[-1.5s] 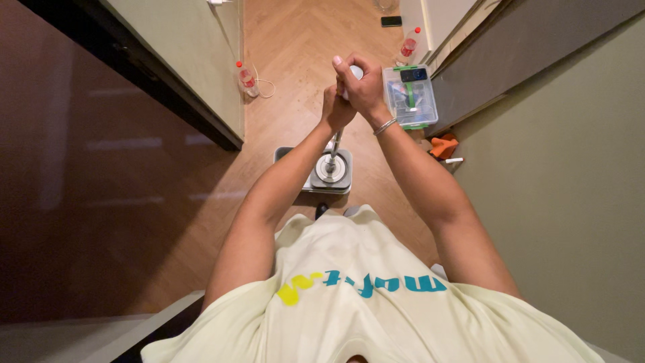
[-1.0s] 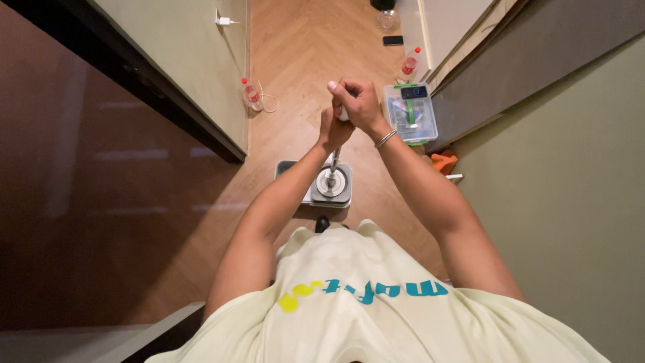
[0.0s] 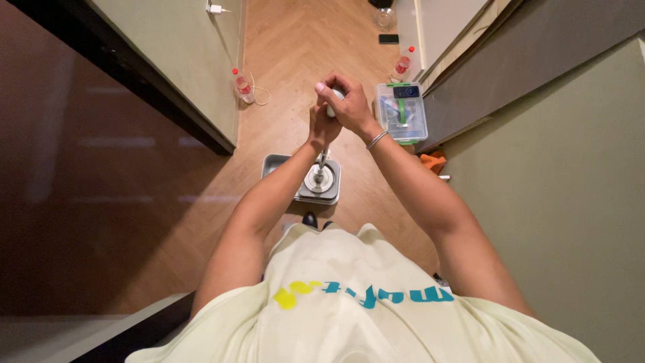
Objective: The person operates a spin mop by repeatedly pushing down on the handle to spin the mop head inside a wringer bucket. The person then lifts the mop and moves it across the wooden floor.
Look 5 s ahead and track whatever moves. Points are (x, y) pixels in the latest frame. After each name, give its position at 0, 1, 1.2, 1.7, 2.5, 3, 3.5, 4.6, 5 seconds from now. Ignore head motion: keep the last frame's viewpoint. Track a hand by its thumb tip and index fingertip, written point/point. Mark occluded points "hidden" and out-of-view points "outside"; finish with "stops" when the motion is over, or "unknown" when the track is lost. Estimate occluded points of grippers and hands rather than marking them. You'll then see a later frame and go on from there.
left hand: (345, 107)/(340, 102) (357, 113)/(352, 110) (365, 115)/(358, 109) (362, 119)/(358, 121) (359, 119)/(355, 120) (358, 127)/(356, 116) (361, 134)/(358, 122) (358, 136)/(353, 124) (360, 129)/(351, 125)
right hand: (318, 87)/(323, 93) (336, 80)/(341, 101) (348, 67)/(351, 94) (352, 74)/(353, 77) (336, 85)/(346, 96) (338, 86)/(344, 100) (344, 81)/(348, 96) (347, 85)/(351, 97) (346, 92)/(354, 89)

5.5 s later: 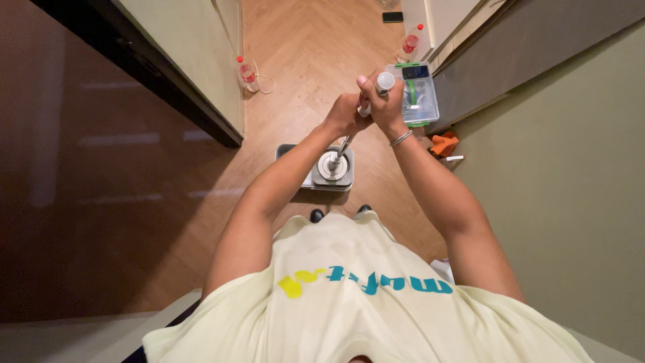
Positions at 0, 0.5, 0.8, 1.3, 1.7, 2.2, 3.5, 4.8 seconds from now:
spin mop with metal pole and white grip: (346, 143) (347, 144) (345, 147) (343, 154) (339, 163) (338, 164) (336, 160) (339, 147)
left hand: (374, 115)/(370, 106) (378, 112)/(374, 103) (372, 114)/(372, 108) (372, 123)/(367, 113) (372, 126)/(368, 114) (369, 127)/(364, 117) (368, 126)/(361, 123) (367, 122)/(355, 127)
right hand: (361, 78)/(368, 94) (360, 78)/(366, 86) (357, 82)/(360, 92) (381, 78)/(354, 106) (384, 83)/(354, 108) (358, 93)/(348, 112) (346, 95)/(346, 109) (265, 189)/(279, 188)

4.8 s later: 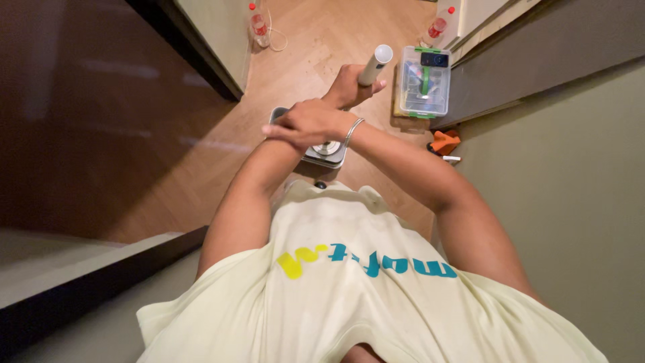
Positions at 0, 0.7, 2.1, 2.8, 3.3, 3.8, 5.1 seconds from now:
spin mop with metal pole and white grip: (348, 106) (340, 127) (352, 121) (358, 114) (360, 119) (363, 125) (353, 123)
left hand: (383, 82)/(368, 87) (380, 101)/(382, 88) (381, 102)/(375, 92) (388, 68)/(378, 60) unknown
right hand: (268, 133)/(280, 136) (351, 60)/(364, 74) (368, 68)/(374, 84) (381, 40)/(385, 60) unknown

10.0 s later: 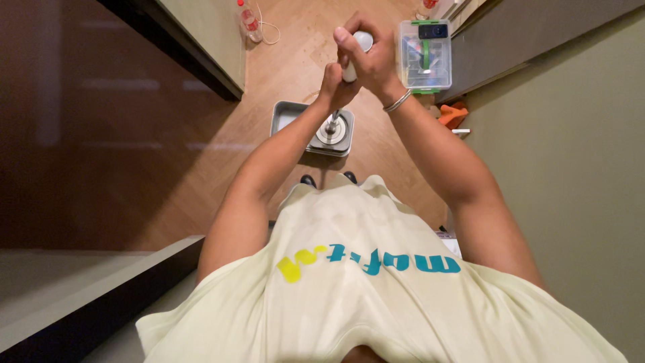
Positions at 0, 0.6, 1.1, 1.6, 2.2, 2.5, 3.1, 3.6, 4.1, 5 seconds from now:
spin mop with metal pole and white grip: (337, 112) (343, 109) (351, 82) (359, 79) (359, 75) (357, 75) (357, 87) (357, 77) (352, 80) (350, 83)
left hand: (365, 74)/(360, 72) (375, 72)/(366, 71) (372, 63)/(370, 54) (370, 81)/(365, 83) (370, 71)/(370, 62) (367, 79)/(364, 71) (358, 94)/(357, 87) (363, 82)/(362, 64) (357, 84)/(353, 82) (382, 42)/(378, 33)
right hand: (339, 33)/(345, 44) (345, 23)/(357, 39) (337, 45)/(349, 51) (354, 30)/(362, 54) (342, 56)/(351, 69) (344, 56)/(352, 68) (342, 70)/(348, 83) (342, 61)/(350, 74) (339, 60)/(349, 66) outside/(361, 16)

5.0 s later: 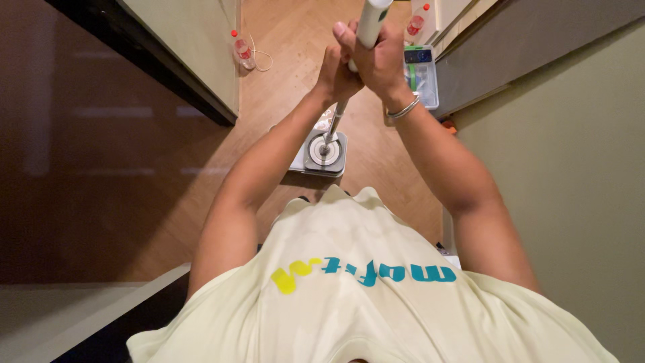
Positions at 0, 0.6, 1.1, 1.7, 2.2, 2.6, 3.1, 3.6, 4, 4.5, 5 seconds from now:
spin mop with metal pole and white grip: (341, 107) (345, 100) (335, 118) (332, 124) (350, 99) (349, 100) (335, 126) (334, 128) stops
left hand: (370, 69)/(365, 60) (382, 49)/(378, 36) (363, 79)/(357, 75) (351, 95)/(353, 85) (393, 50)/(388, 39) (397, 51)/(388, 33) (362, 91)/(364, 84) (351, 115)/(353, 103) (353, 108)/(353, 94) (358, 89)/(356, 82) (364, 88)/(361, 76)
right hand: (339, 28)/(349, 47) outside/(358, 18) (340, 33)/(350, 53) (328, 67)/(337, 75) outside/(365, 15) unknown

